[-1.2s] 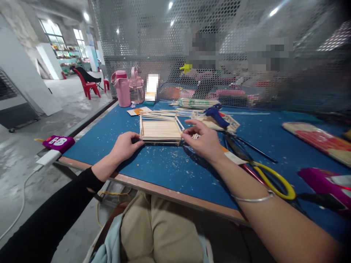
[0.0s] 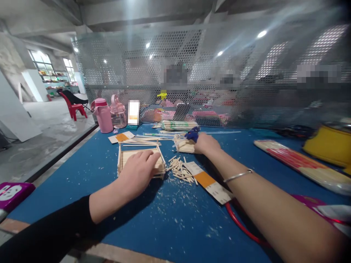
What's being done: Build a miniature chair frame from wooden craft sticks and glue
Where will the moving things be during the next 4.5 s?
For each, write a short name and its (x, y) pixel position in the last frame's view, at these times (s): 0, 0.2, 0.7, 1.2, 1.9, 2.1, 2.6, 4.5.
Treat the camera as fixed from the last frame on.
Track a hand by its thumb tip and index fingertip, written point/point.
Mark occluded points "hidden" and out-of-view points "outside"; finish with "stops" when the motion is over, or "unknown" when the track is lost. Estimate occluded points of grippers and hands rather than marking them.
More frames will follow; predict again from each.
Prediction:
wooden stick chair frame: (141, 161) (141, 161) (141, 160) (140, 154) (136, 151) (136, 150) (136, 152) (140, 158)
blue hot glue gun: (193, 134) (193, 134) (201, 128) (210, 133) (199, 150) (199, 151) (194, 154) (174, 158)
left hand: (155, 167)/(160, 156) (157, 163)/(167, 161) (152, 183)/(155, 159) (145, 160)/(151, 150) (135, 150)/(141, 150) (135, 151)/(141, 150) (135, 151)/(141, 151) (142, 159)/(146, 166)
right hand: (190, 143)/(197, 139) (190, 141)/(197, 139) (199, 132)/(200, 134) (202, 136)/(197, 141) (199, 159)/(193, 166) (199, 160)/(191, 165) (198, 162)/(203, 176) (175, 170)/(198, 166)

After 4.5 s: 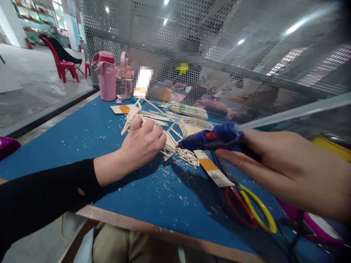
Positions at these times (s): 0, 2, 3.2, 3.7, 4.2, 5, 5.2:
wooden stick chair frame: (154, 134) (167, 132) (159, 127) (158, 127) (157, 124) (151, 139) (148, 142)
blue hot glue gun: (214, 138) (263, 159) (259, 156) (267, 117) (238, 120) (212, 124) (212, 124)
left hand: (157, 134)/(157, 142) (152, 127)/(166, 129) (154, 125)/(164, 126) (152, 126)/(163, 127) (150, 126)/(160, 125) (157, 158)/(155, 147) (156, 166)/(154, 149)
right hand: (222, 153)/(236, 152) (247, 167)/(231, 166) (244, 162)/(229, 156) (264, 130)/(261, 113) unknown

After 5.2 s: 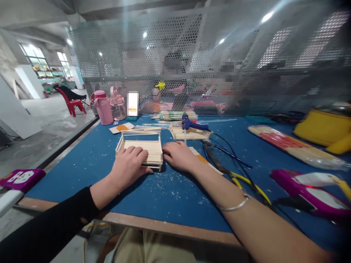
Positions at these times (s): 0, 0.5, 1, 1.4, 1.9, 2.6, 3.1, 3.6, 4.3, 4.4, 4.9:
left hand: (151, 171)/(146, 156) (157, 168)/(149, 157) (156, 165)/(152, 163) (156, 164)/(152, 162) (144, 161)/(147, 155) (119, 162)/(116, 154) (152, 161)/(154, 162) (160, 153)/(161, 155) (147, 162)/(152, 155) (145, 162)/(151, 154) (137, 171)/(148, 160)
right hand: (165, 153)/(163, 153) (173, 146)/(162, 146) (173, 150)/(160, 154) (173, 151)/(160, 154) (174, 152)/(171, 151) (166, 165)/(169, 169) (170, 154)/(171, 161) (170, 151)/(165, 153) (170, 159)/(170, 163) (173, 155)/(173, 159) (176, 155)/(175, 158)

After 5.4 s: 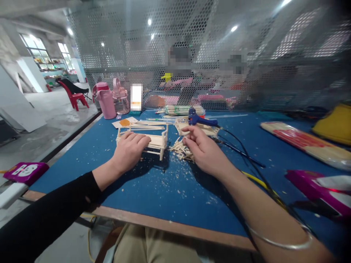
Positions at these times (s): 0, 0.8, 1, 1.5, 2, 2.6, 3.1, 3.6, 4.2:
wooden stick chair frame: (144, 140) (155, 150) (155, 150) (155, 150) (153, 149) (150, 150) (149, 150) (140, 140) (142, 146)
short wooden stick: (185, 134) (174, 153) (168, 154) (167, 153) (167, 153) hidden hidden hidden (169, 147)
left hand: (143, 144)/(149, 143) (146, 149)/(155, 147) (145, 149)/(155, 148) (144, 148)/(155, 147) (144, 147)/(153, 146) (148, 150)/(155, 149) (147, 150)/(155, 150) (145, 142)/(148, 141) (152, 141)/(152, 143)
right hand: (185, 138)/(180, 132) (183, 151)/(174, 150) (179, 154)/(168, 151) (177, 153)/(169, 150) (176, 155)/(168, 153) (185, 152)/(176, 152) (180, 154)/(173, 155) (190, 130)/(187, 130) (174, 145)/(170, 149)

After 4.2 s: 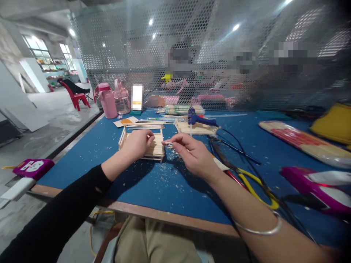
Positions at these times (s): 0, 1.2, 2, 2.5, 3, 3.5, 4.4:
left hand: (152, 138)/(152, 141) (152, 139)/(154, 137) (153, 139)/(154, 138) (156, 143)/(153, 144) (157, 143)/(154, 146) (158, 143)/(153, 146) (155, 156)/(154, 148)
right hand: (172, 141)/(169, 145) (169, 143)/(167, 147) (177, 138)/(175, 139) (170, 144)/(167, 147) (170, 143)/(167, 147) (190, 129)/(186, 130) (183, 141)/(180, 140)

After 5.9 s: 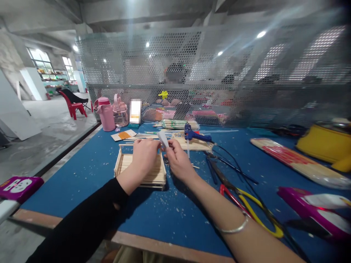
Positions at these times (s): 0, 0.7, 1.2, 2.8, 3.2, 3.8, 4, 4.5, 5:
long white and orange paper card: (164, 141) (158, 139) (157, 138) hidden (152, 134) (152, 137) (152, 133) (153, 129) (154, 129)

